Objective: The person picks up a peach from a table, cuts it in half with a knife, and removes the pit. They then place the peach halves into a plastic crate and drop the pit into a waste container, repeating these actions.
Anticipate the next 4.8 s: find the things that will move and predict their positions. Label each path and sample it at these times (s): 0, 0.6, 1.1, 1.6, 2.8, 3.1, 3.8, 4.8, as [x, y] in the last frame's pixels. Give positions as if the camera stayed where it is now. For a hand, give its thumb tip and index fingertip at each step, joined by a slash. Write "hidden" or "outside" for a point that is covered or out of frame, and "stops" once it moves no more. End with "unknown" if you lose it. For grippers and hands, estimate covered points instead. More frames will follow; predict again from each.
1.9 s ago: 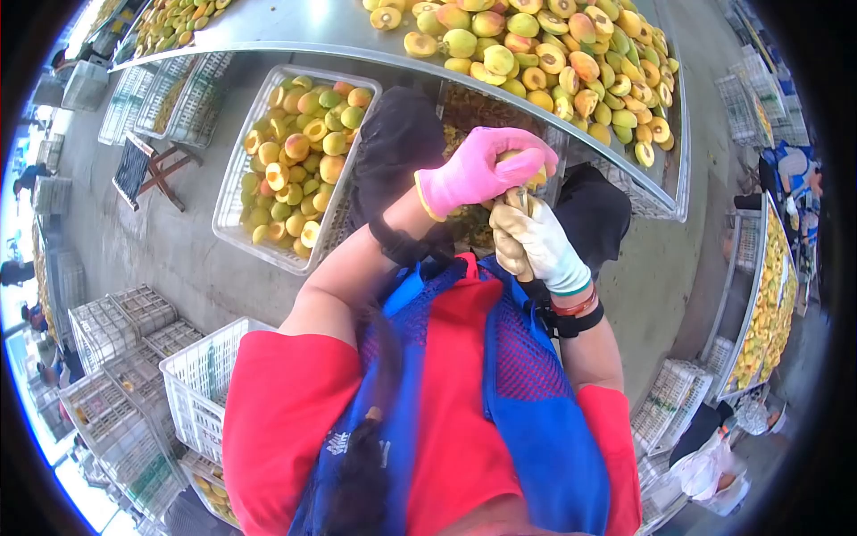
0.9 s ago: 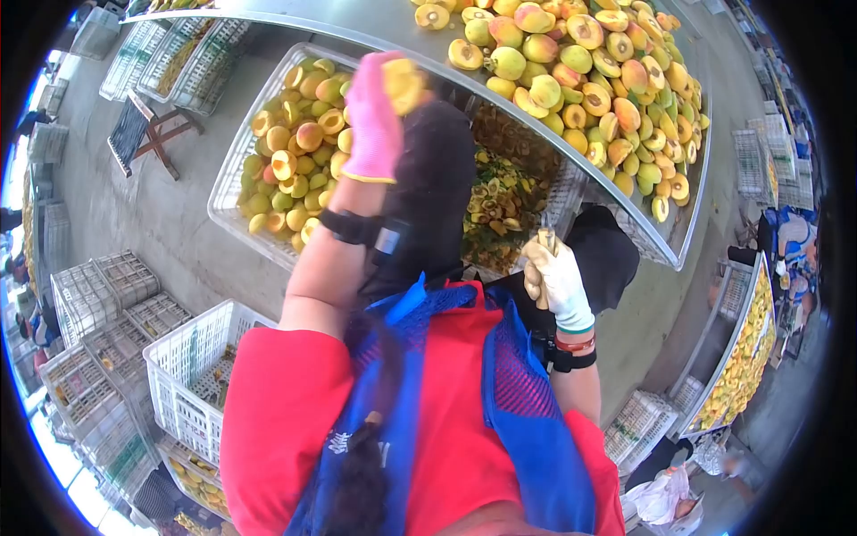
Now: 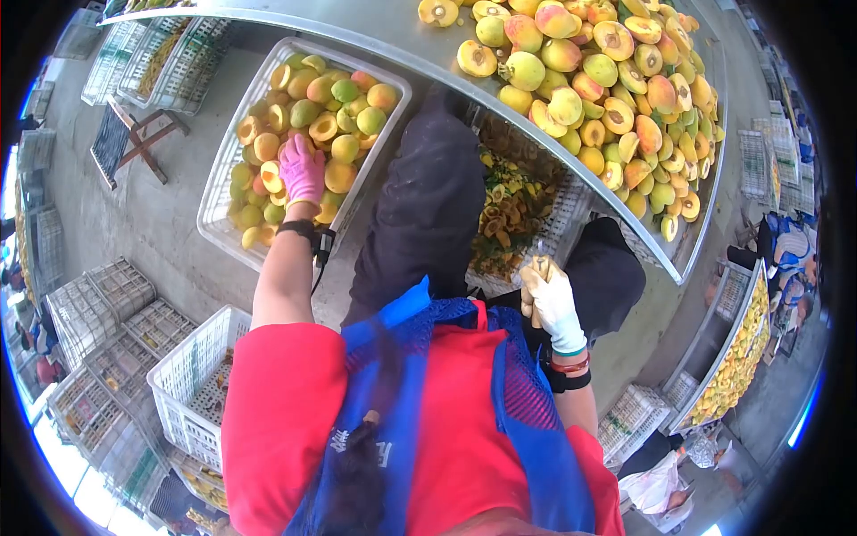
small pitting knife with wooden handle: [540, 268] [542, 273] [543, 270] [568, 276] [561, 341] [563, 339] [538, 276] [547, 266]
yellow-orange peach half: [475, 58] [475, 58] [487, 67] [538, 208] [575, 294] [587, 285] hidden hidden
left hand: [320, 151]/[296, 131] [354, 86]/[338, 71] [492, 79]/[485, 50] [553, 229]/[569, 201] [593, 320]/[608, 289] [598, 284]/[609, 279] [335, 101]/[307, 88] [463, 45]/[455, 15]
right hand: [525, 269]/[527, 278] [529, 279]/[531, 285] [530, 280]/[530, 281] [539, 305]/[546, 289] [534, 347]/[535, 351] [536, 349]/[536, 354] [526, 284]/[521, 288] [531, 279]/[532, 285]

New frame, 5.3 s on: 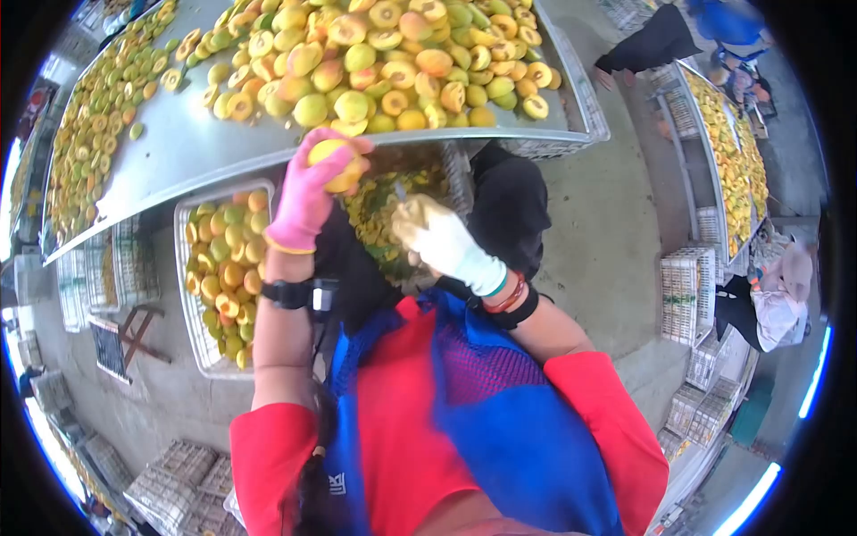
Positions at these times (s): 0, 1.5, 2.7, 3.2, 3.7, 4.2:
small pitting knife with wooden handle: [406, 204] [424, 262] [412, 232] [420, 236] [417, 237] [416, 241]
yellow peach half: [335, 163] [420, 230] hidden hidden hidden hidden
yellow peach half with dark pit: hidden hidden hidden hidden [306, 116] [327, 157]
left hand: [338, 144]/[346, 139] [423, 210]/[440, 223] [261, 249]/[258, 235] [306, 120]/[305, 91] [312, 118]/[297, 104] [287, 144]/[336, 137]
right hand: [397, 228]/[399, 223] [414, 281]/[422, 284] [405, 254]/[409, 252] [417, 264]/[420, 263] [414, 260]/[422, 263] [410, 268]/[413, 262]

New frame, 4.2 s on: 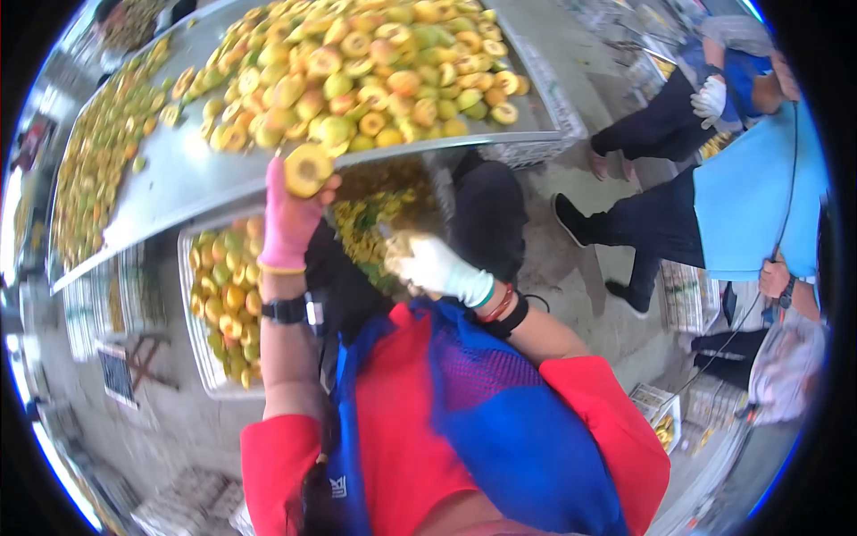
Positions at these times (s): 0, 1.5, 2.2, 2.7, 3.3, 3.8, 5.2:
small pitting knife with wooden handle: [392, 240] [406, 216] [417, 212] [412, 217] [396, 222] [392, 224] [382, 235]
yellow peach half with dark pit: [308, 170] [381, 203] [377, 205] [373, 212] [363, 205] stops
left hand: [274, 161]/[315, 152] [390, 204]/[378, 172] [383, 199]/[375, 172] [378, 198]/[375, 180] [334, 194]/[359, 173] [346, 194]/[375, 184] [338, 199]/[364, 185]
right hand: [389, 264]/[392, 260] [403, 239]/[401, 234] [412, 236]/[414, 233] [407, 239]/[407, 234] [391, 246]/[394, 247] [381, 244]/[385, 241] [366, 259]/[380, 266]

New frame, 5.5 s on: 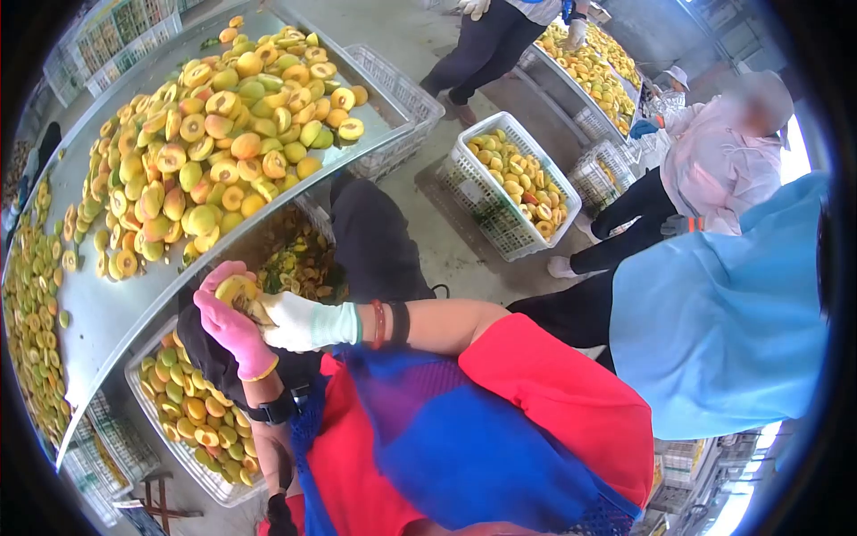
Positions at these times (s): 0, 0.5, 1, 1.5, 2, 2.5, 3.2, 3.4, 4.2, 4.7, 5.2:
small pitting knife with wooden handle: [257, 310] [262, 308] [268, 299] [261, 318] [262, 322] [265, 330] [275, 327] [284, 320] [282, 309] [268, 309] [273, 293]
yellow peach half with dark pit: [237, 293] [244, 293] [243, 280] [239, 303] [235, 306] [244, 309] [175, 334] [168, 379] hidden hidden hidden
yellow peach half with pit: hidden hidden hidden [125, 263] [125, 263] [125, 263] [125, 263] [125, 263] [125, 263] [125, 263] [145, 264]
greenish peach half: hidden hidden hidden hidden hidden hidden hidden hidden [156, 400] [62, 276] [68, 265]
left hand: [194, 297]/[230, 267] [204, 294]/[233, 268] [217, 282]/[241, 260] [204, 295]/[241, 275] [207, 303]/[234, 282] [222, 300]/[247, 285] [138, 343]/[161, 312] [169, 383]/[157, 376] [159, 391]/[146, 407] [111, 309]/[97, 305] [155, 270]/[141, 253]
right hand: [251, 322]/[253, 310] [275, 333]/[272, 331] [269, 330]/[275, 325] [269, 338]/[268, 334] [263, 347]/[268, 341] [272, 351]/[268, 348] [274, 345]/[281, 342] [282, 335]/[288, 334] [279, 321]/[290, 323] [266, 322]/[276, 323] [272, 308]/[278, 306]

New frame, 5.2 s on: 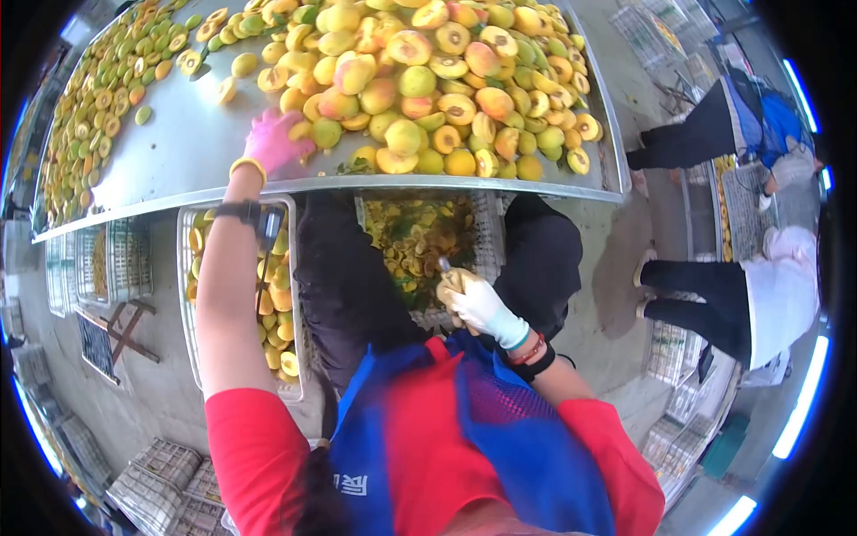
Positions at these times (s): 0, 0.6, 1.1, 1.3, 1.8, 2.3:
small pitting knife with wooden handle: [450, 277] [475, 291] [492, 312] [494, 317] [517, 353] [487, 333]
yellow peach half with pit: [297, 131] [372, 174] [502, 310] [516, 316] [538, 338] [359, 299]
left hand: [307, 146]/[299, 115] [382, 172]/[373, 137] [490, 299]/[504, 268] [500, 296]/[522, 279] [537, 317]/[547, 310] [323, 291]/[343, 253]
right hand: [441, 292]/[444, 291] [464, 312]/[466, 299] [483, 330]/[494, 319] [480, 340]/[488, 329] [508, 374]/[508, 379] [476, 347]/[478, 347]

